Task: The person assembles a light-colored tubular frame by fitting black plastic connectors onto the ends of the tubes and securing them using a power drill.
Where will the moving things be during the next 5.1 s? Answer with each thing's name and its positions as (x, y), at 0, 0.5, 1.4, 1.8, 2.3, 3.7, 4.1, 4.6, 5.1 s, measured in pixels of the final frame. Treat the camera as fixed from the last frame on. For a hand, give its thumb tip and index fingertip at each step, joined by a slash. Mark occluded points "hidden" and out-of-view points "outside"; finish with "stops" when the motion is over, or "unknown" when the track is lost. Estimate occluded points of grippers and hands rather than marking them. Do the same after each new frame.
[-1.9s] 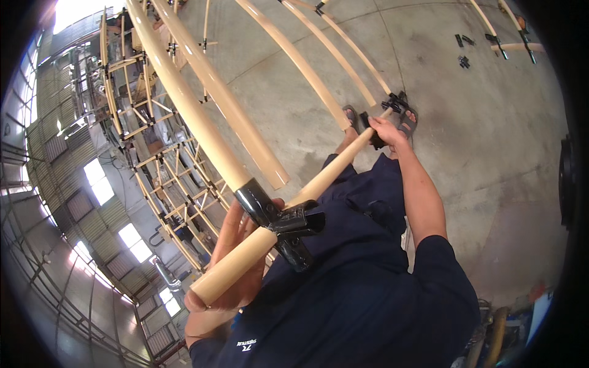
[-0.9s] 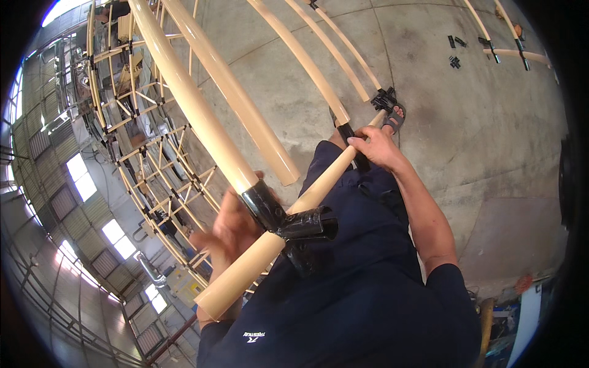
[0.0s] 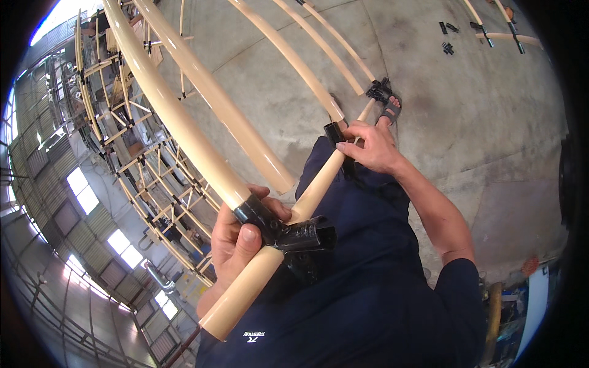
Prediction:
long beige tube: (318, 187) (318, 187) (356, 195) (385, 204) (373, 188) (368, 251) (360, 257) (345, 261) (358, 258)
black multi-way tube connector: (285, 234) (295, 223) (329, 202) (333, 221) (403, 195) (364, 224) (356, 229) (346, 233) (365, 229)
black tube connector: (340, 145) (334, 145) (363, 171) (375, 184) (359, 176) (343, 208) (342, 218) (337, 223) (341, 229)
left hand: (250, 230)/(263, 187) (270, 230)/(275, 183) (277, 171)/(307, 157) (295, 182)/(323, 172) (321, 141)/(339, 130) (332, 190)/(341, 177) (333, 193)/(342, 176) (329, 196)/(339, 177) (332, 191)/(341, 175)
right hand: (340, 147)/(344, 139) (333, 145)/(337, 141) (358, 139)/(351, 141) (379, 163)/(374, 154) (368, 167)/(368, 152) (357, 195)/(362, 177) (347, 206)/(355, 178) (337, 261)/(366, 227) (360, 258)/(389, 220)

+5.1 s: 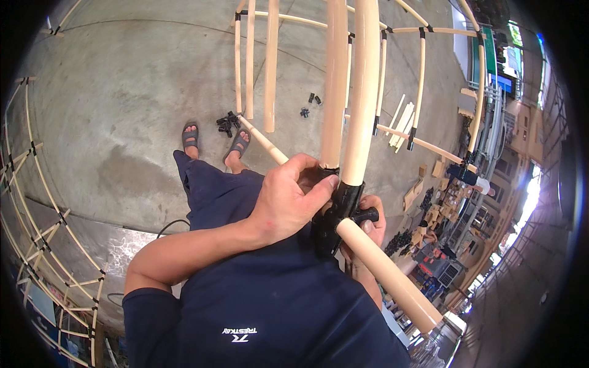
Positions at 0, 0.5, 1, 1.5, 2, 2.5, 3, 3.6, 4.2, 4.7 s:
long beige tube: (348, 230) (345, 225) (343, 223) (354, 222) (322, 220) (240, 214) (247, 223) (280, 220) (291, 217) (306, 205)
black multi-way tube connector: (344, 210) (341, 205) (339, 203) (345, 206) (322, 203) (252, 195) (256, 203) (284, 203) (288, 206) (304, 193)
black tube connector: (323, 213) (321, 206) (318, 207) (325, 195) (306, 188) hidden hidden (269, 211) (266, 214) (283, 202)
left hand: (329, 181)/(323, 172) (327, 179)/(318, 168) (327, 177)/(313, 164) (322, 172)/(320, 163) (298, 188)/(307, 170) (244, 182)/(250, 163) (249, 187)/(253, 171) (282, 190)/(291, 183) (291, 189)/(299, 186) (300, 174)/(309, 169)
right hand: (366, 220)/(356, 203) (363, 213)/(358, 200) (360, 210)/(357, 201) (374, 205)/(368, 189) (351, 212)/(341, 203) (264, 189)/(259, 185) (271, 196)/(272, 187) (293, 202)/(292, 193) (310, 215)/(314, 198) (319, 214)/(323, 191)

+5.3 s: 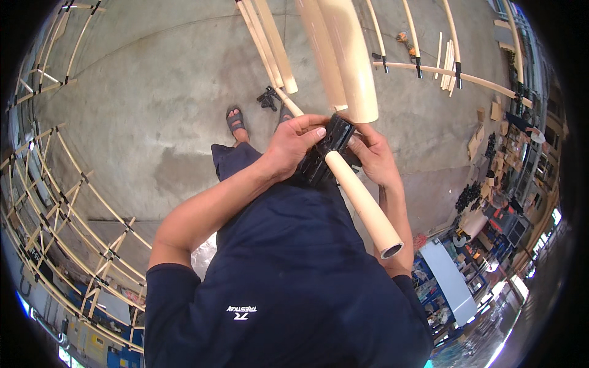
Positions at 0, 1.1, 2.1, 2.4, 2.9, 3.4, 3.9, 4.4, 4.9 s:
long beige tube: (335, 162) (338, 166) (327, 164) (329, 165) (341, 165) (359, 152) (337, 147) (337, 166) (285, 135)
black multi-way tube connector: (331, 147) (329, 154) (318, 151) (321, 153) (330, 151) (341, 145) (322, 136) (333, 148) (350, 174)
black tube connector: (314, 161) (314, 165) (308, 164) (309, 164) (321, 166) (341, 164) (317, 150) (330, 169) (343, 192)
left hand: (323, 130)/(331, 122) (315, 151)/(325, 141) (307, 142)/(307, 142) (309, 138)/(311, 142) (320, 140)/(320, 145) (330, 123)/(329, 131) (312, 130)/(315, 128) (324, 138)/(323, 138) (340, 154)/(340, 157)
right hand: (349, 137)/(344, 118) (349, 167)/(342, 165) (324, 135)/(323, 135) (326, 137)/(322, 133) (343, 141)/(334, 133) (492, 210)/(455, 128) (354, 290)/(364, 140) (335, 276)/(349, 129) (382, 246)/(479, 147)

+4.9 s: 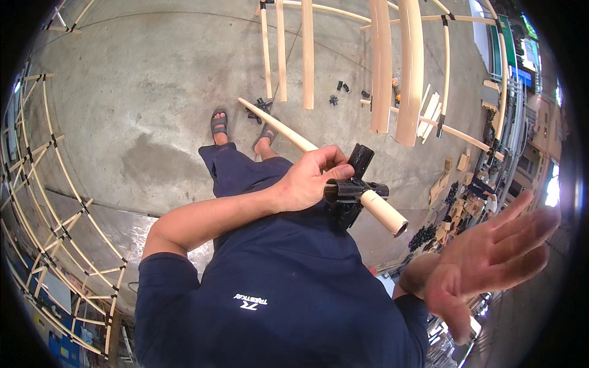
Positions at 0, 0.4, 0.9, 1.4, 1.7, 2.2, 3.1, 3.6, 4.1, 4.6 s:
long beige tube: (305, 144) (305, 139) (319, 142) (329, 140) (341, 144) (342, 135) (328, 137) (343, 137) (343, 133) (333, 129)
black multi-way tube connector: (356, 190) (357, 188) (361, 190) (380, 187) (396, 194) (393, 183) (377, 177) (372, 172) (375, 173) (383, 178)
black tube connector: (348, 204) (351, 206) (361, 169) (377, 159) (394, 223) (396, 210) (364, 159) (358, 154) (358, 151) (363, 160)
left hand: (353, 171)/(348, 174) (346, 162)/(342, 168) (348, 172)/(346, 173) (370, 166)/(365, 171) (383, 174)/(375, 178) (380, 159)/(377, 165) (359, 163)/(357, 166) (354, 158)/(347, 154) (364, 150)/(367, 143) (367, 149)/(367, 140)
right hand: (403, 240)/(470, 176) (419, 290)/(450, 203) (366, 200)/(382, 193) (390, 198)/(406, 193) (405, 210)/(422, 206) (441, 215)/(455, 173) (400, 166)/(400, 154) (393, 157)/(392, 144) (384, 167)/(396, 135) (393, 169)/(412, 121)

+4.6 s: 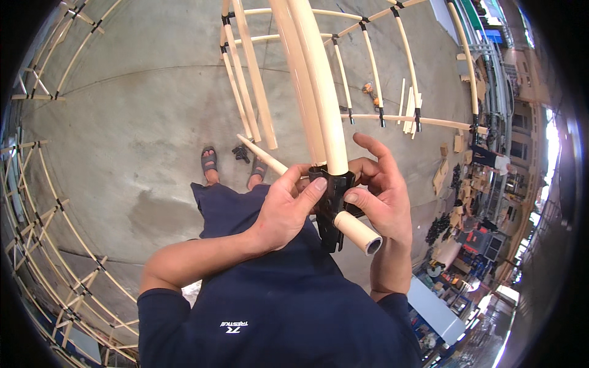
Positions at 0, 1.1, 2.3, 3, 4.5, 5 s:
black multi-way tube connector: (335, 202) (338, 210) (345, 203) (342, 207) (364, 217) (350, 208)
black tube connector: (319, 189) (317, 187) (325, 186) (321, 188) (338, 207) (329, 200)
left hand: (318, 178)/(322, 168) (330, 199)/(332, 175) (324, 181)/(338, 164) (327, 184)/(336, 162) (343, 202)/(351, 172) (333, 190)/(344, 171)
right hand: (343, 192)/(354, 139) (328, 231)/(352, 206) (338, 219)/(361, 207) (331, 222)/(361, 212) (356, 232)/(385, 223) (346, 231)/(371, 218)

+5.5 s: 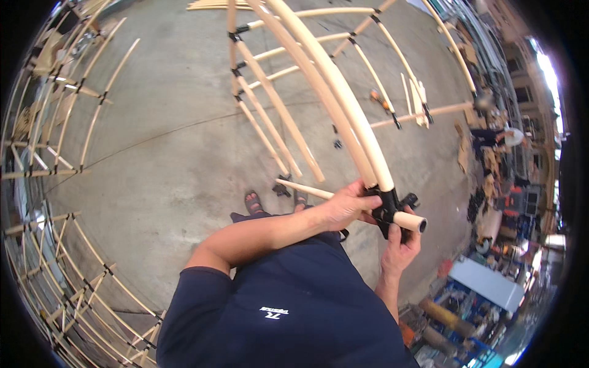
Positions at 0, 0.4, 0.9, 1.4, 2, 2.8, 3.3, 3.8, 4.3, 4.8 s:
long beige tube: (326, 195) (319, 199) (325, 196) (382, 219) (361, 205) (366, 205) (360, 203) (377, 209) (373, 210) (379, 220)
black multi-way tube connector: (391, 207) (399, 204) (391, 202) (379, 210) (379, 203) (384, 200) (383, 204) (377, 199) (373, 201) (383, 210)
left hand: (378, 198)/(383, 183) (384, 197)/(390, 180) (378, 198)/(381, 184) (367, 195)/(383, 176) (367, 190)/(381, 176) (370, 188)/(387, 177) (368, 190)/(387, 179) (364, 191)/(382, 174) (356, 192)/(366, 174) (373, 196)/(356, 180)
right hand: (392, 225)/(405, 209) (402, 219)/(412, 205) (386, 219)/(412, 208) (373, 228)/(393, 220) (371, 217)/(396, 213) (380, 224)/(401, 207) (379, 228)/(400, 212) (366, 226)/(387, 214) (364, 220)/(386, 209) (398, 225)/(379, 226)

